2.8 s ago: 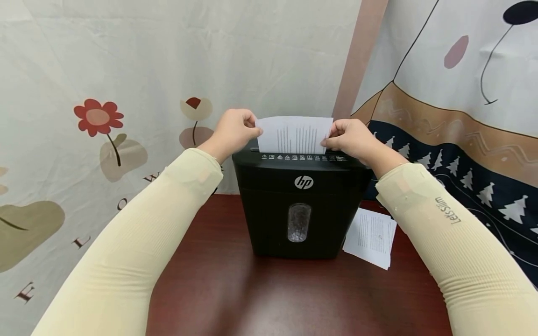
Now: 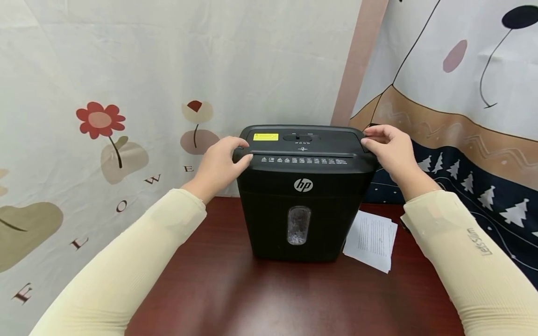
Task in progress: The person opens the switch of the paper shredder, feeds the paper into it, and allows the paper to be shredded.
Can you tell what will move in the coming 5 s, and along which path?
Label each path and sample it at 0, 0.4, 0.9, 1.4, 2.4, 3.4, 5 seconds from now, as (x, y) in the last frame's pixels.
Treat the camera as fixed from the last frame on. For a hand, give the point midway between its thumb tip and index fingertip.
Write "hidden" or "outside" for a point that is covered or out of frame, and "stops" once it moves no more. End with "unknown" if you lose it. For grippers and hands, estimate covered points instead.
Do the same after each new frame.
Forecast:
left hand: (242, 152) (243, 162) (242, 170) stops
right hand: (357, 135) (372, 138) (384, 153) (392, 177) (395, 228) (382, 252) (383, 260)

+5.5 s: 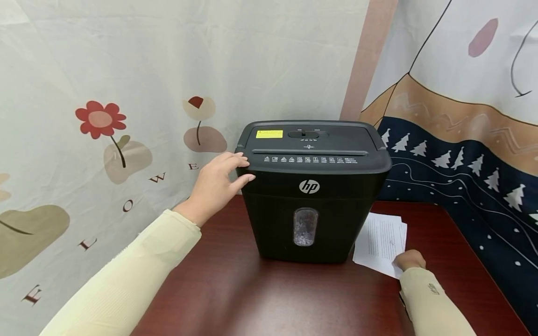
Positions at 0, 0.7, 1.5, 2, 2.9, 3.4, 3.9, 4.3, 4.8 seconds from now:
printed paper sheet with red mark: (379, 243) (381, 240) (393, 227) (412, 216) (465, 178) (453, 178) (438, 177) (397, 188) (362, 200)
left hand: (243, 172) (243, 172) (242, 173) (242, 173) (241, 175) (242, 175) (247, 176) (257, 174) (273, 169)
right hand: (398, 265) (399, 263) (412, 249) (437, 238) (501, 214) unknown

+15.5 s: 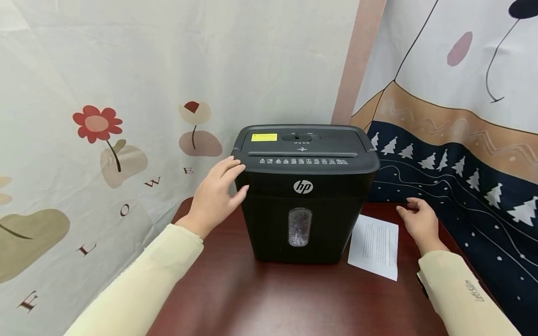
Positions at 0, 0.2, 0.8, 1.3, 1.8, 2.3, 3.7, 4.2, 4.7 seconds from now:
white printed paper sheet: (374, 245) (374, 245) (374, 245) (374, 245) (374, 245) (374, 245) hidden (379, 241) (392, 238)
right hand: (399, 204) (400, 216) (397, 241) (389, 266) unknown

